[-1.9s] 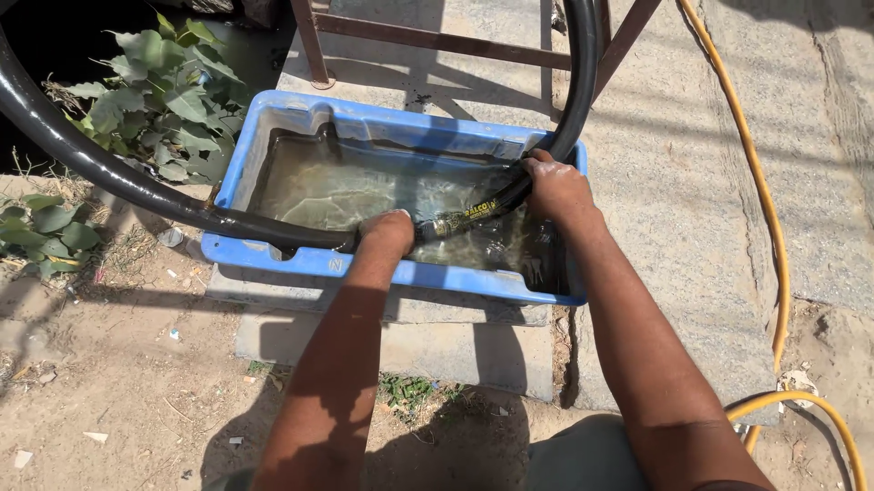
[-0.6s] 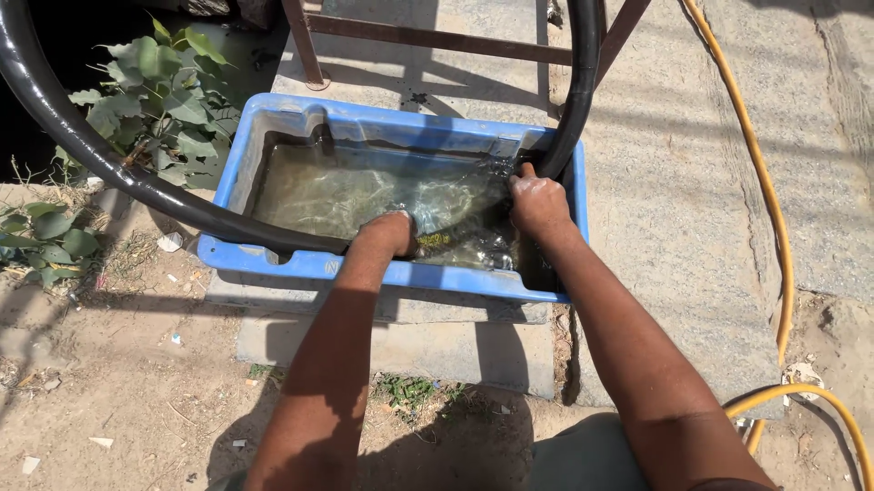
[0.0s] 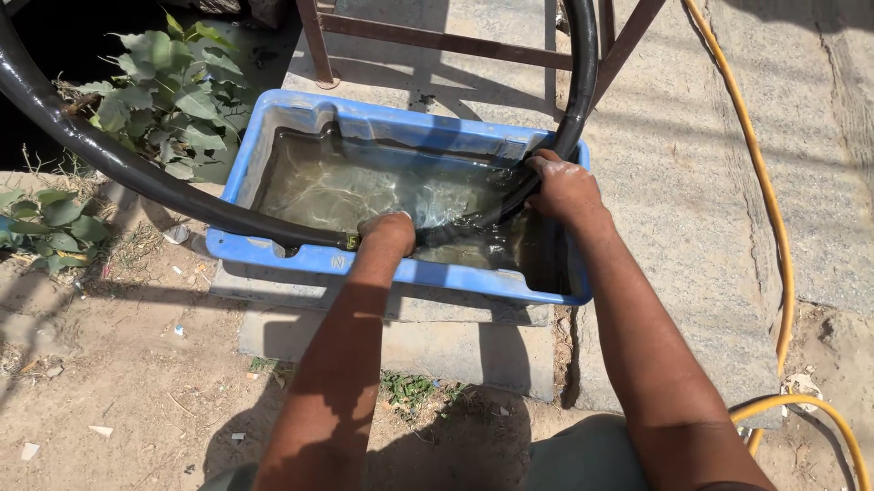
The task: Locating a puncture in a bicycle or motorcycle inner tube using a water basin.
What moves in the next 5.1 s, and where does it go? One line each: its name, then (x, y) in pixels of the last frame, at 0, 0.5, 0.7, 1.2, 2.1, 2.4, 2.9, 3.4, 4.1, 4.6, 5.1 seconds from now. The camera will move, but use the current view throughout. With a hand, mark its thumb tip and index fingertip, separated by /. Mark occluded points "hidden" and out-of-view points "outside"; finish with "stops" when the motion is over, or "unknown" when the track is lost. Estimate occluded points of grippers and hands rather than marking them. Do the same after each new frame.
black rubber inner tube: (444, 233) (447, 232) (444, 229) (446, 237) (441, 257) (336, 247) (334, 242) (341, 244) (341, 247) (339, 251) (335, 252)
left hand: (402, 250)/(399, 239) (413, 251)/(407, 238) (417, 249)/(407, 235) (410, 251)/(404, 236) (420, 259)/(407, 244) (408, 254)/(403, 243) (415, 247)/(417, 225) (421, 256)/(425, 247) (458, 268)/(457, 234) (416, 263)/(414, 248) (443, 276)/(440, 250)
right hand: (528, 206)/(527, 168) (493, 228)/(500, 206) (498, 225)/(499, 199) (501, 227)/(510, 208) (507, 221)/(511, 209) (507, 214)/(499, 205) (536, 208)/(530, 181) (524, 221)/(523, 190) (563, 180)/(588, 155) (539, 200)/(577, 177) (531, 211)/(567, 188)

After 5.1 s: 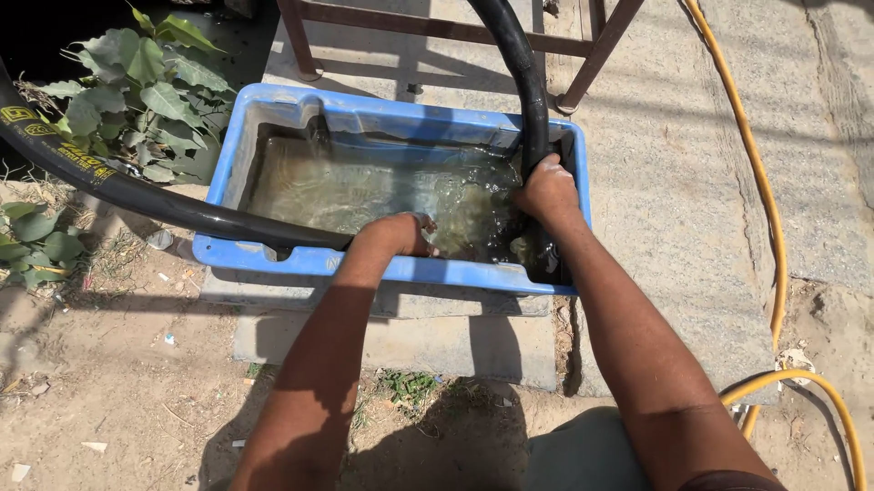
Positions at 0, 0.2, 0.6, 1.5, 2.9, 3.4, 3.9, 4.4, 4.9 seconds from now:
black rubber inner tube: (321, 239) (323, 238) (309, 239) (297, 228) (294, 214) (299, 225) (318, 223) (363, 207) (470, 258)
left hand: (431, 258)/(427, 233) (428, 256)/(419, 234) (399, 253)/(395, 238) (415, 242)/(413, 222) (382, 218)/(379, 210) (395, 233)/(387, 219) (427, 248)/(420, 231) (458, 235)/(451, 208) (430, 364)/(423, 303)
right hand: (516, 190)/(551, 166) (518, 187)/(554, 168) (512, 177)/(546, 167) (494, 208)/(525, 195) (492, 165)/(524, 159) (481, 180)/(510, 178) (514, 194)/(531, 192) (565, 345)/(575, 338) outside

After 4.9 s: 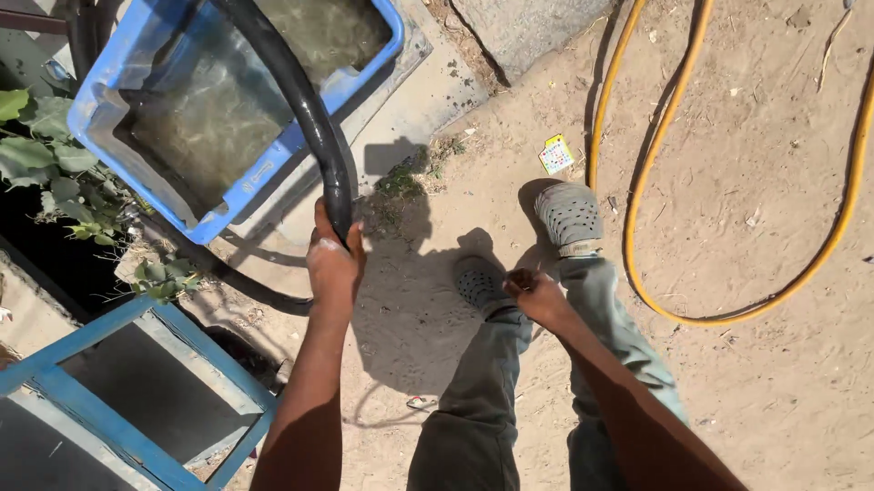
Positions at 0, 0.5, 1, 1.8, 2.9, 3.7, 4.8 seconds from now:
black rubber inner tube: (314, 130) (13, 231) outside hidden hidden hidden hidden
left hand: (357, 226)/(318, 196) (118, 382)/(53, 396) outside unknown
right hand: (506, 284)/(509, 279) (595, 353)/(592, 352) (775, 390)/(757, 385) unknown

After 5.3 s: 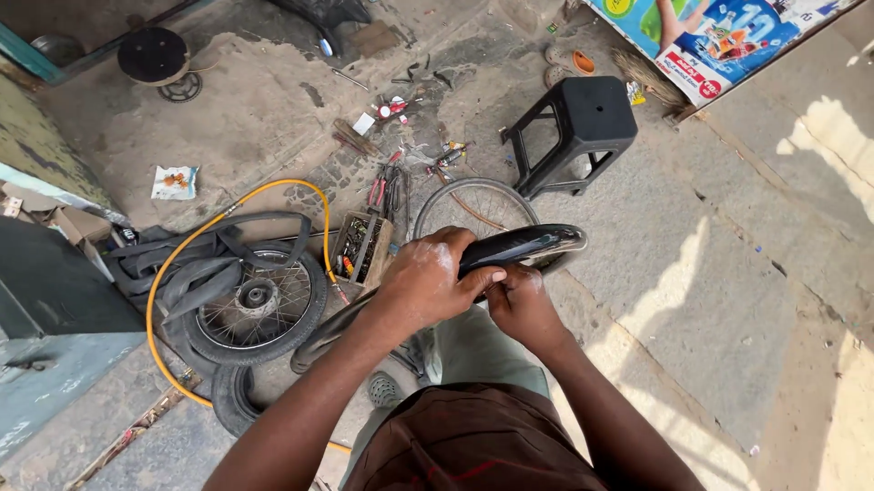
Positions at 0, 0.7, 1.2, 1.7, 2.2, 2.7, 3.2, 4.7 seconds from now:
black rubber inner tube: (478, 254) (618, 67) (642, 80) outside outside outside outside (479, 172)
left hand: (503, 272)/(470, 250) (627, 65)/(601, 44) (645, 73)/(634, 62) outside outside outside outside (524, 143)/(530, 146)
right hand: (488, 278)/(483, 273) (588, 97)/(584, 95) (613, 107)/(608, 105) outside outside outside (385, 76)/(386, 88) (450, 215)/(460, 226)

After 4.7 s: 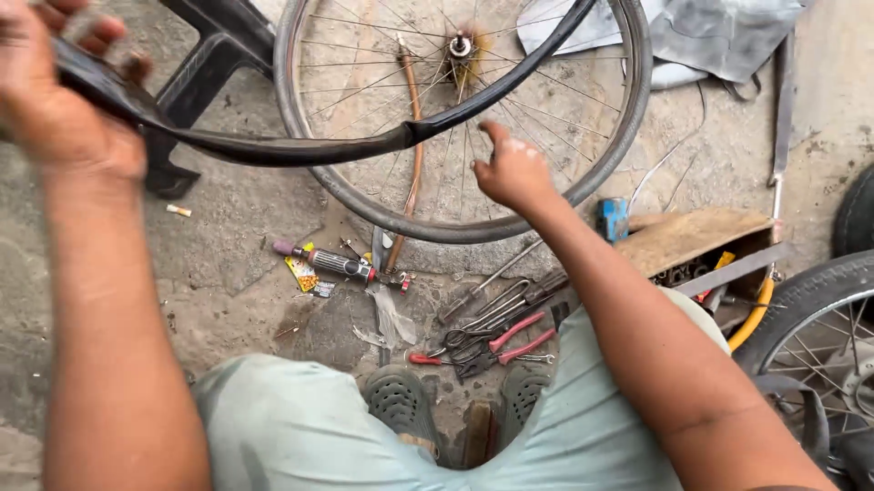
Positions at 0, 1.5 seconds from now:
black rubber inner tube: (335, 149) (444, 217)
left hand: (103, 17)/outside (340, 190)/(324, 177)
right hand: (474, 158)/(483, 118) (518, 208)/(520, 198)

